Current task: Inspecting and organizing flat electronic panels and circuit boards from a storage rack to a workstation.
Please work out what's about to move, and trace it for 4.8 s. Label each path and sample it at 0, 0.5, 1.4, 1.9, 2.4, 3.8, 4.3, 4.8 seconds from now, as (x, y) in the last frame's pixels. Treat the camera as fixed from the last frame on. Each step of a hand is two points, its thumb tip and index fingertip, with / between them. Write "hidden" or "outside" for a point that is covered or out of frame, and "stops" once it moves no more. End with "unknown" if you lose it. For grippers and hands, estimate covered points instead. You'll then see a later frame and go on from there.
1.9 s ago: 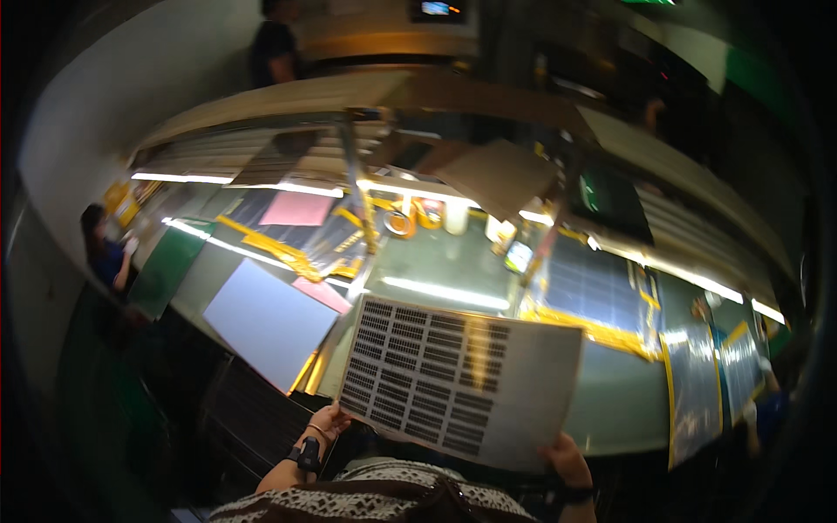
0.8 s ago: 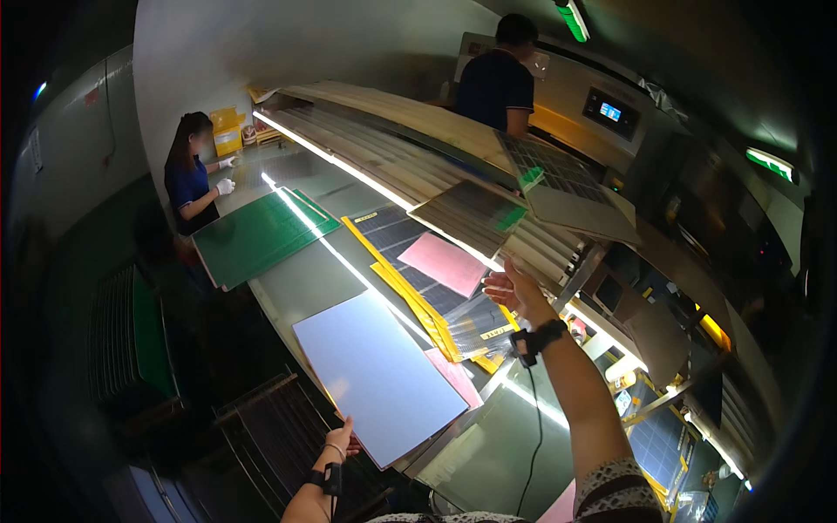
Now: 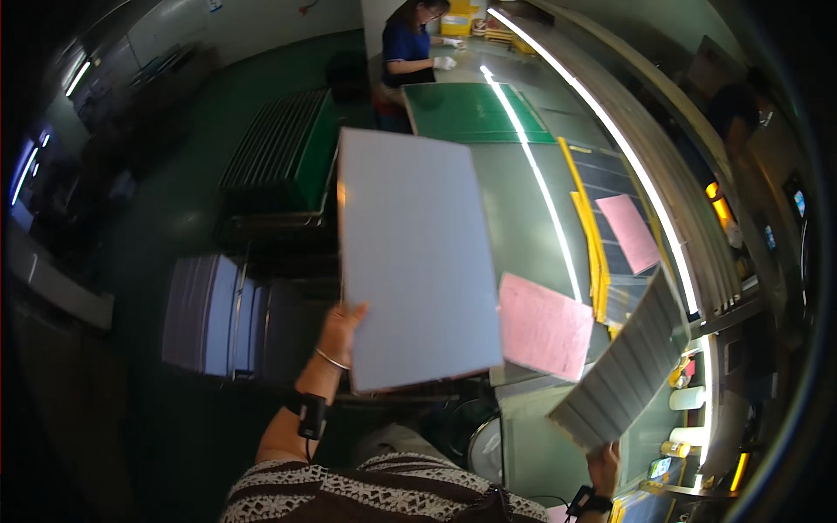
plain light blue panel: (418, 259) (300, 313) (350, 310) (358, 305) (358, 304) (352, 305) (353, 308) (362, 312)
small gray striped panel: (628, 366) (582, 440) (584, 440) (582, 444) (582, 443) (586, 445) (587, 443) (574, 440)
left hand: (364, 305)/(368, 304) (297, 357)/(296, 356) (345, 350)/(342, 342) (354, 345)/(351, 337) (354, 347)/(351, 336) (345, 328)/(342, 322) (348, 336)/(344, 331) (362, 332)/(346, 319)
right hand: (611, 443)/(612, 426) (566, 492)/(564, 490) (570, 491)/(562, 494) (565, 490)/(557, 494) (566, 486)/(557, 490) (569, 493)/(563, 497) (569, 490)/(562, 494) (548, 496)/(545, 497)

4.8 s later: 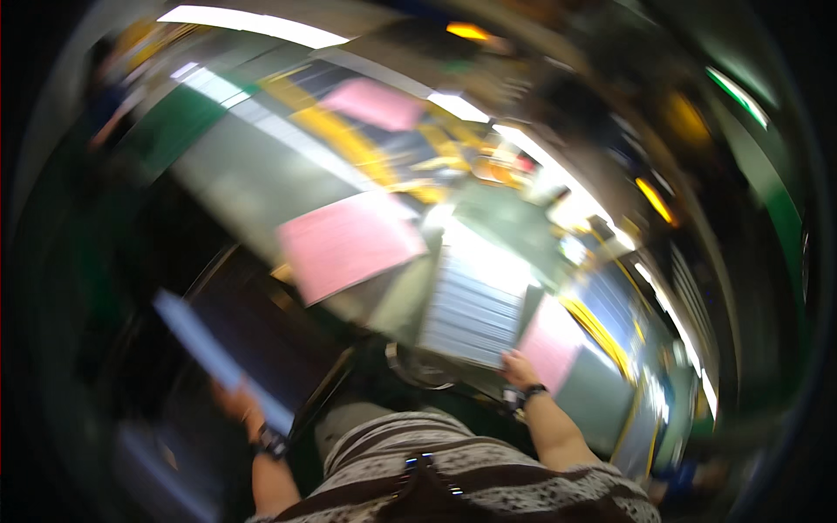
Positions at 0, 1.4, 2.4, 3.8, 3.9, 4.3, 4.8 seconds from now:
small gray striped panel: (473, 298) (480, 316) (478, 322) hidden hidden hidden hidden
pink sheet: (552, 343) (552, 343) (558, 367) (468, 356) (474, 353) (521, 339) (517, 341)
clear film sleeve with yellow taped edges: hidden (634, 416) (603, 415) (502, 336) (518, 335) stops
dark green circuit board: hidden (647, 241) (647, 241) (647, 241) (647, 241) (649, 256) (667, 371)
left hand: (237, 377)/(218, 380) (496, 392)/(511, 360) (518, 369)/(506, 346) (470, 355)/(472, 354) (473, 352)/(473, 351) (485, 345)/(483, 345) (502, 341)/(498, 341)
right hand: (503, 352)/(502, 355) (599, 431)/(610, 434) (569, 463)/(569, 465) (541, 403)/(533, 405) (607, 364)/(599, 362) (661, 286)/(655, 291) (639, 420)/(639, 415)

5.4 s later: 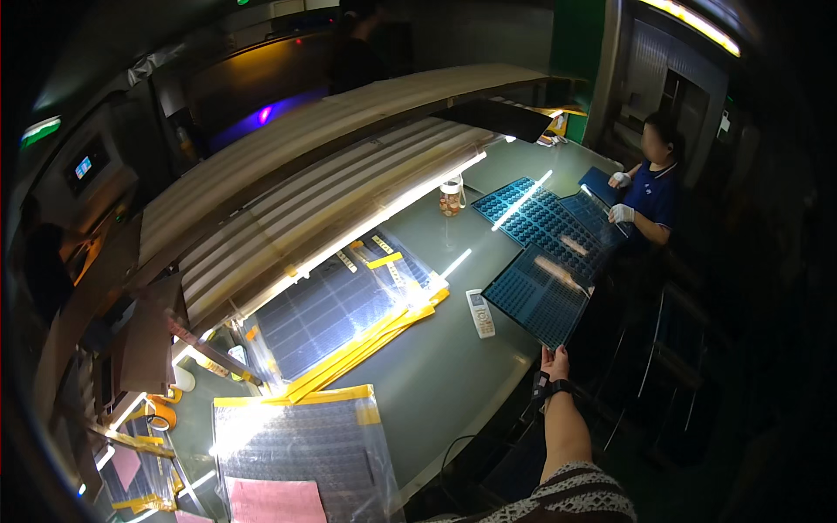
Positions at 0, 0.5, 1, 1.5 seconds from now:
dark green circuit board: (539, 295) (563, 245) stops
left hand: (299, 498)/(306, 495) (298, 514)/(305, 512) outside outside
right hand: (563, 342)/(558, 340) (556, 335)/(563, 330) (448, 458)/(442, 460) (377, 510)/(378, 514)

